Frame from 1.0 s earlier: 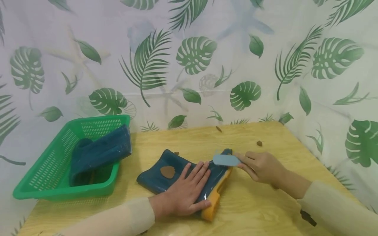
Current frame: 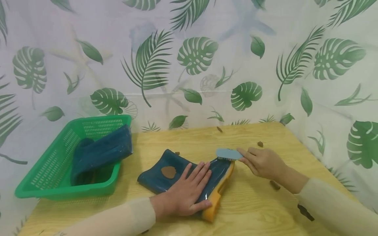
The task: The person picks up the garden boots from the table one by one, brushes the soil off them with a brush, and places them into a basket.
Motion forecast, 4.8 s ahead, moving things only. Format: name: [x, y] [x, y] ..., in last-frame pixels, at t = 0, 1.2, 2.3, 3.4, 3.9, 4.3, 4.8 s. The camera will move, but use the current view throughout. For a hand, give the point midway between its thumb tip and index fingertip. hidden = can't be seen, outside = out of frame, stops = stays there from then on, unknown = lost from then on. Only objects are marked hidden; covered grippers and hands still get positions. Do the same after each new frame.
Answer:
dark blue rubber boot with yellow sole: [189, 183] [189, 183] [189, 183] [190, 185] [191, 187] [198, 184] [221, 193]
light blue scrubbing brush: [230, 155] [231, 153] [233, 130] [219, 145] [218, 152] [212, 154] [205, 154]
left hand: [216, 180] [216, 180] [214, 177] [166, 161] [167, 160] [174, 149] [192, 161]
right hand: [240, 153] [241, 152] [244, 133] [230, 146] [229, 151] [223, 151] [217, 152]

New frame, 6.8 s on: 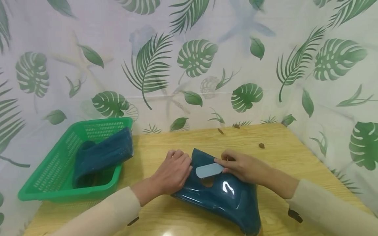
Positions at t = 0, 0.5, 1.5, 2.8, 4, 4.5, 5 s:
dark blue rubber boot with yellow sole: [222, 195] [223, 194] [220, 194] [216, 193] [206, 187] [207, 185] [210, 188]
light blue scrubbing brush: [211, 170] [209, 166] [209, 176] [209, 171] [208, 181] [207, 180] [205, 190]
left hand: [196, 163] [196, 163] [194, 162] [190, 160] [185, 157] [189, 158] [179, 156]
right hand: [221, 161] [221, 161] [220, 164] [220, 163] [217, 169] [217, 170] [218, 175]

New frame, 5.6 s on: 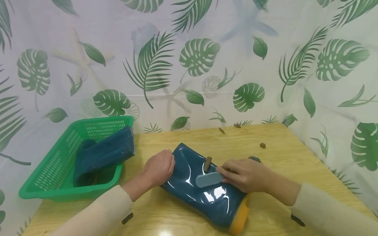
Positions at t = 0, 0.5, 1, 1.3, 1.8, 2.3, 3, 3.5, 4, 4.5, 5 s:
dark blue rubber boot with yellow sole: [210, 187] [211, 187] [212, 182] [202, 157] [201, 150] [197, 188] [195, 199] [182, 200] [173, 199] [179, 199] [180, 198]
light blue scrubbing brush: [211, 179] [232, 133] [234, 135] [239, 130] [239, 130] [237, 133] [235, 139] [230, 149] [218, 160] [236, 134] [219, 160]
left hand: [179, 156] [181, 156] [188, 145] [195, 130] [196, 137] [188, 129] [200, 165] [185, 168] [171, 169] [184, 163] [188, 163]
right hand: [223, 165] [241, 137] [245, 138] [249, 135] [249, 136] [247, 137] [245, 143] [239, 150] [231, 154] [246, 138] [229, 156]

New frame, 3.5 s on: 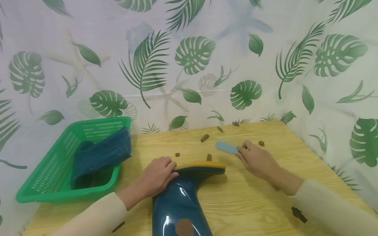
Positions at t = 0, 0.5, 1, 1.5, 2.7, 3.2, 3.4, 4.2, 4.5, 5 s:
dark blue rubber boot with yellow sole: [180, 200] [171, 199] [177, 199] [178, 198] [179, 199] [179, 198] [179, 199] [179, 198] [179, 198] [187, 188]
light blue scrubbing brush: [228, 148] [216, 159] [234, 132] [217, 160] [202, 159] [211, 158] [198, 158] [211, 170] [200, 171] [199, 171]
left hand: [183, 168] [169, 169] [181, 163] [185, 163] [185, 164] [185, 164] [185, 164] [185, 164] [185, 164] [186, 154]
right hand: [237, 148] [230, 153] [244, 137] [227, 155] [216, 155] [221, 155] [212, 154] [220, 163] [212, 164] [211, 167]

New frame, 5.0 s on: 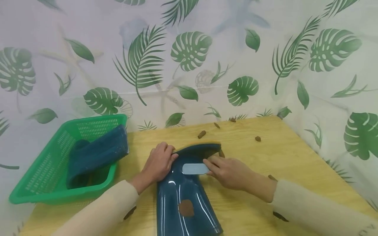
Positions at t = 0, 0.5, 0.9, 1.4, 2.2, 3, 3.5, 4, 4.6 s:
light blue scrubbing brush: [197, 169] [187, 192] [189, 202] [189, 196] [195, 207] [190, 205] [191, 207] [196, 204] [196, 207]
left hand: [184, 152] [189, 163] unknown
right hand: [208, 165] [199, 183] [200, 192] [202, 190] [205, 192] [203, 191] [204, 193] [208, 192] [208, 193]

